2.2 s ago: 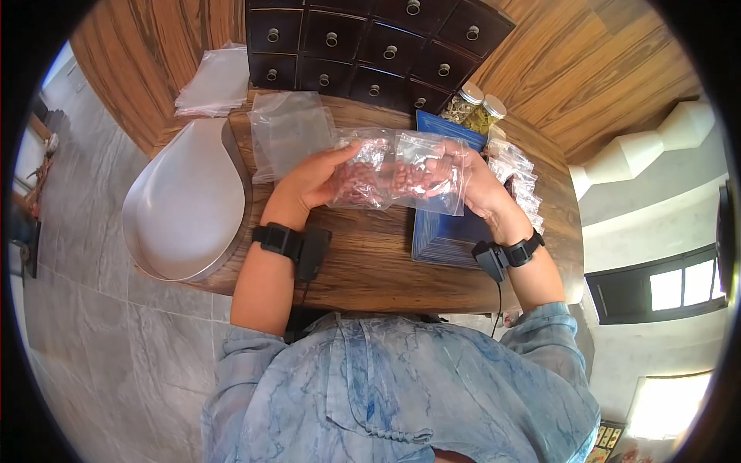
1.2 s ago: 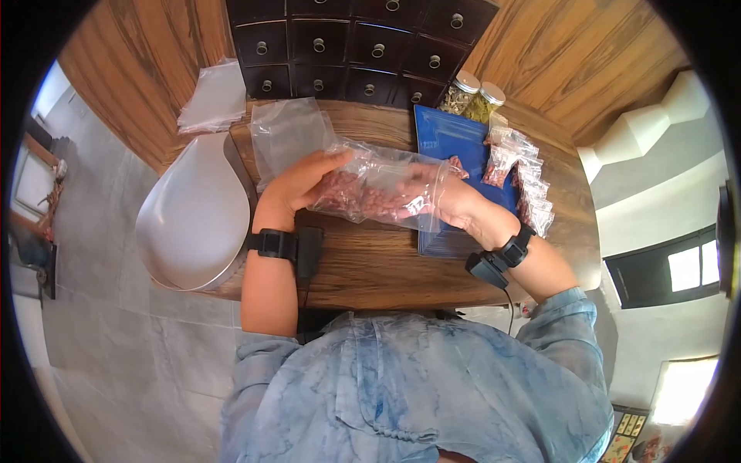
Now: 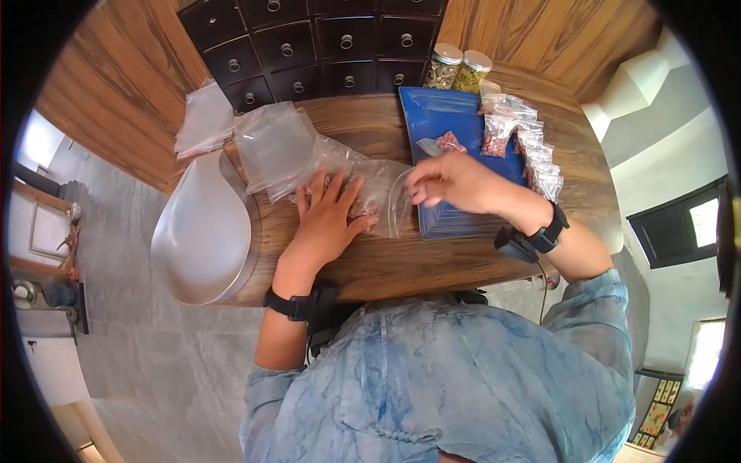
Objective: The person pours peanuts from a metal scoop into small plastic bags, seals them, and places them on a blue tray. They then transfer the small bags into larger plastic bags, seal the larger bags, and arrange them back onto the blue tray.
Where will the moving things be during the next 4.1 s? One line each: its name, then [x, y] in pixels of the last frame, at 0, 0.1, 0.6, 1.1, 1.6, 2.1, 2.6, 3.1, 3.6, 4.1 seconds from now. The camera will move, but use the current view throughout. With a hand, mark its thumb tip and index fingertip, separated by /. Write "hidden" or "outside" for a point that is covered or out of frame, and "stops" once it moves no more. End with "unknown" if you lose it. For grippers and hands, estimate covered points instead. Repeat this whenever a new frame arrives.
large clear zip bag: [364, 191] [370, 186] [362, 182] [362, 182] [362, 182] [362, 182] [362, 182] [362, 182] [362, 182] [357, 173]
pair of small peanut bags: [443, 145] [443, 145] [447, 150] [504, 145] [496, 142] [476, 146] [377, 139] [367, 154] [422, 150] [450, 174]
left hand: [369, 221]/[356, 181] [370, 215]/[355, 176] [364, 165]/[351, 140] [318, 121]/[327, 120] [306, 121]/[315, 117] [309, 120]/[319, 116] [370, 170]/[375, 134] [367, 157]/[370, 134] [371, 156]/[374, 150] [399, 216]/[385, 204]
right hand: [422, 186]/[412, 185] [450, 158]/[440, 156] [448, 148]/[432, 135] [501, 142]/[505, 147] [499, 138]/[517, 130] [482, 145]/[487, 139] [384, 135]/[394, 130] [372, 166]/[369, 141] [425, 155]/[414, 149] [453, 171]/[447, 170]

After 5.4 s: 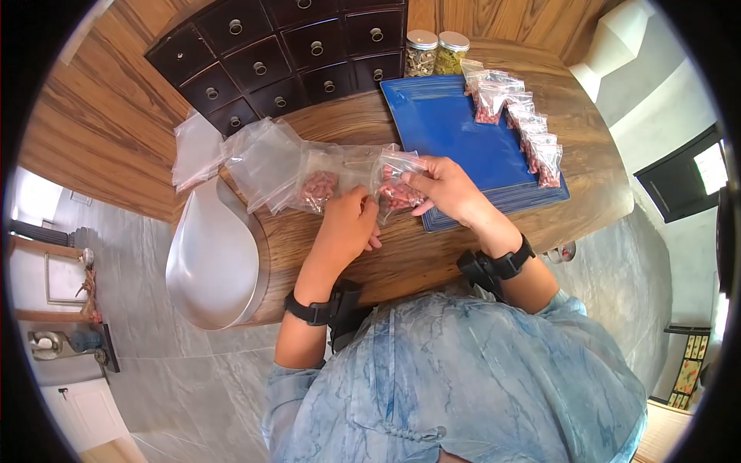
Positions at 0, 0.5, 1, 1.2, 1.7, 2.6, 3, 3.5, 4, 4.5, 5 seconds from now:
large clear zip bag: [347, 174] [349, 175] [353, 175] [354, 174] [352, 176] [347, 176] [347, 176] [350, 174] [346, 172] [341, 177] [332, 185]
pair of small peanut bags: [399, 182] [424, 159] [470, 135] [467, 137] [464, 151] [407, 186] [414, 187] [438, 167] [408, 190] stops
left hand: [372, 201]/[375, 209] [379, 201]/[379, 212] [387, 200]/[383, 213] [389, 202]/[385, 213] [392, 203]/[385, 216] [403, 178]/[405, 154] [414, 188]/[407, 149] [397, 205]/[376, 192] [377, 191]/[371, 197] [384, 193]/[375, 190] [386, 197]/[376, 191]
right hand: [405, 177]/[394, 171] [428, 155]/[414, 146] [473, 134]/[471, 125] [471, 137]/[472, 131] [467, 152]/[474, 148] [426, 172]/[422, 154] [425, 177]/[410, 158] [447, 154]/[445, 141] [409, 176]/[404, 166] [393, 181]/[390, 176] [398, 177]/[394, 171]

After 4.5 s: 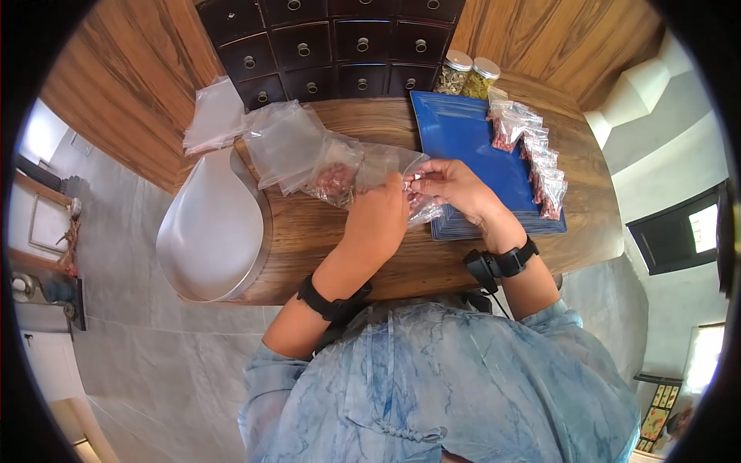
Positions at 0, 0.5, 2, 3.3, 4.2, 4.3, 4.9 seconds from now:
large clear zip bag: [367, 170] [357, 176] [347, 177] [350, 180] [354, 175] [354, 174] [363, 176]
pair of small peanut bags: [421, 197] [422, 193] [401, 168] [375, 168] [374, 168] [370, 167] [339, 170]
left hand: [403, 194]/[394, 190] [404, 198]/[395, 191] [404, 202]/[400, 176] [414, 207]/[411, 193] [412, 201]/[407, 185] [414, 203]/[410, 188] [423, 206]/[418, 194]
right hand: [413, 185]/[409, 180] [418, 182]/[414, 176] [409, 163]/[406, 157] [393, 164]/[389, 161] [395, 168]/[386, 161] [389, 166]/[380, 158] [368, 174]/[346, 163]

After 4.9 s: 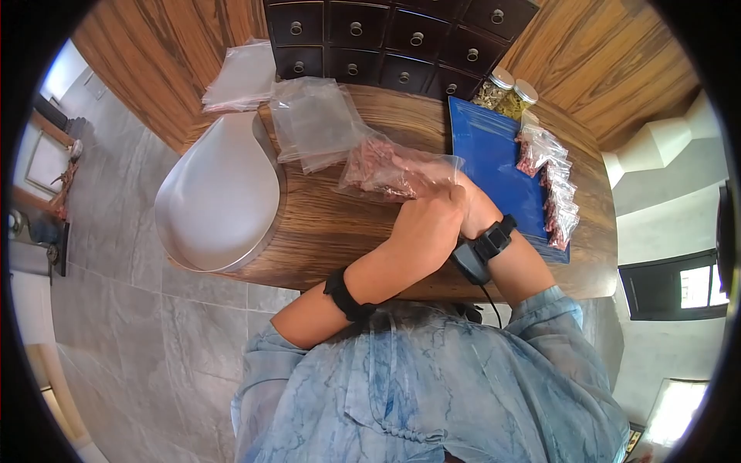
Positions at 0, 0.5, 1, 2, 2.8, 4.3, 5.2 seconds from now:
large clear zip bag: [402, 171] [403, 172] [408, 176] [402, 172] [403, 174] [419, 161] [420, 169]
small zip bags of peanuts: [534, 155] [534, 155] [534, 155] [534, 155] [534, 155] [481, 197] [485, 220]
left hand: [451, 213]/[449, 200] [450, 213]/[445, 197] [375, 154]/[368, 150] [365, 147]/[352, 148] [379, 152]/[376, 154] [474, 173]/[482, 167] [461, 204]/[443, 180]
right hand: [410, 170]/[386, 154] [409, 157]/[384, 152] [401, 164]/[385, 158] [396, 180]/[385, 168] [422, 184]/[398, 169] [511, 227]/[516, 218] [496, 210]/[495, 198]

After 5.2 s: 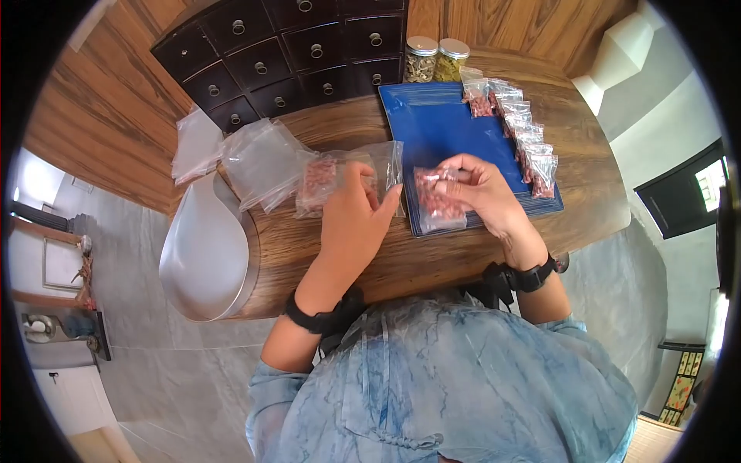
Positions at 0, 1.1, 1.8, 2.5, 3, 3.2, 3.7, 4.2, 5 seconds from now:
large clear zip bag: [347, 176] [331, 183] [327, 190] [330, 187] [330, 188] [330, 187] [341, 186] [348, 182] [349, 181]
small zip bags of peanuts: [439, 198] [370, 168] [357, 173] [350, 177] [344, 180] [348, 178] stops
left hand: [397, 194]/[374, 177] [391, 184]/[377, 170] [388, 185]/[375, 165] [389, 190]/[375, 156] [385, 188]/[369, 155] [389, 189]/[374, 156] [311, 171]/[307, 165] [337, 210]/[337, 189] [334, 191]/[339, 170]
right hand: [440, 186]/[438, 173] [383, 163]/[376, 155] [373, 162]/[366, 161] [369, 164]/[364, 151] [380, 164]/[370, 156] [383, 163]/[373, 159] [414, 165]/[401, 140] [401, 151]/[397, 145] [377, 161]/[370, 147]

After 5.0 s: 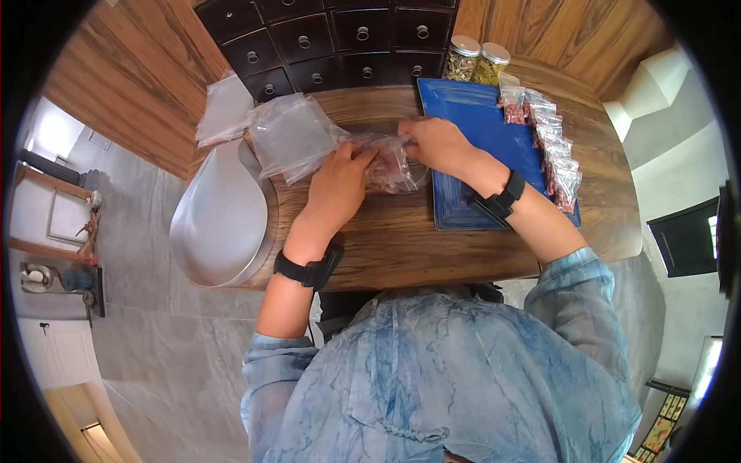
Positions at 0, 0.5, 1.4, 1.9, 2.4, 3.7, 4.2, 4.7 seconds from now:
large clear zip bag: [380, 164] [373, 162] [371, 163] [376, 163] [386, 174] [375, 187] stops
small zip bags of peanuts: [388, 168] [388, 168] [388, 168] [388, 168] [388, 168] [372, 182] stops
left hand: [363, 173]/[371, 153] [354, 193]/[353, 180] [391, 205]/[391, 178] [406, 206]/[407, 204] [398, 155]/[394, 121] [343, 133]/[345, 137] [334, 136]/[339, 141] [333, 135]/[338, 139]
right hand: [409, 150]/[404, 135] [409, 148]/[396, 141] [426, 140]/[408, 131] [435, 140]/[429, 137] [439, 137]/[431, 142] [412, 149]/[413, 143] [415, 147]/[417, 143] [413, 142]/[414, 142]

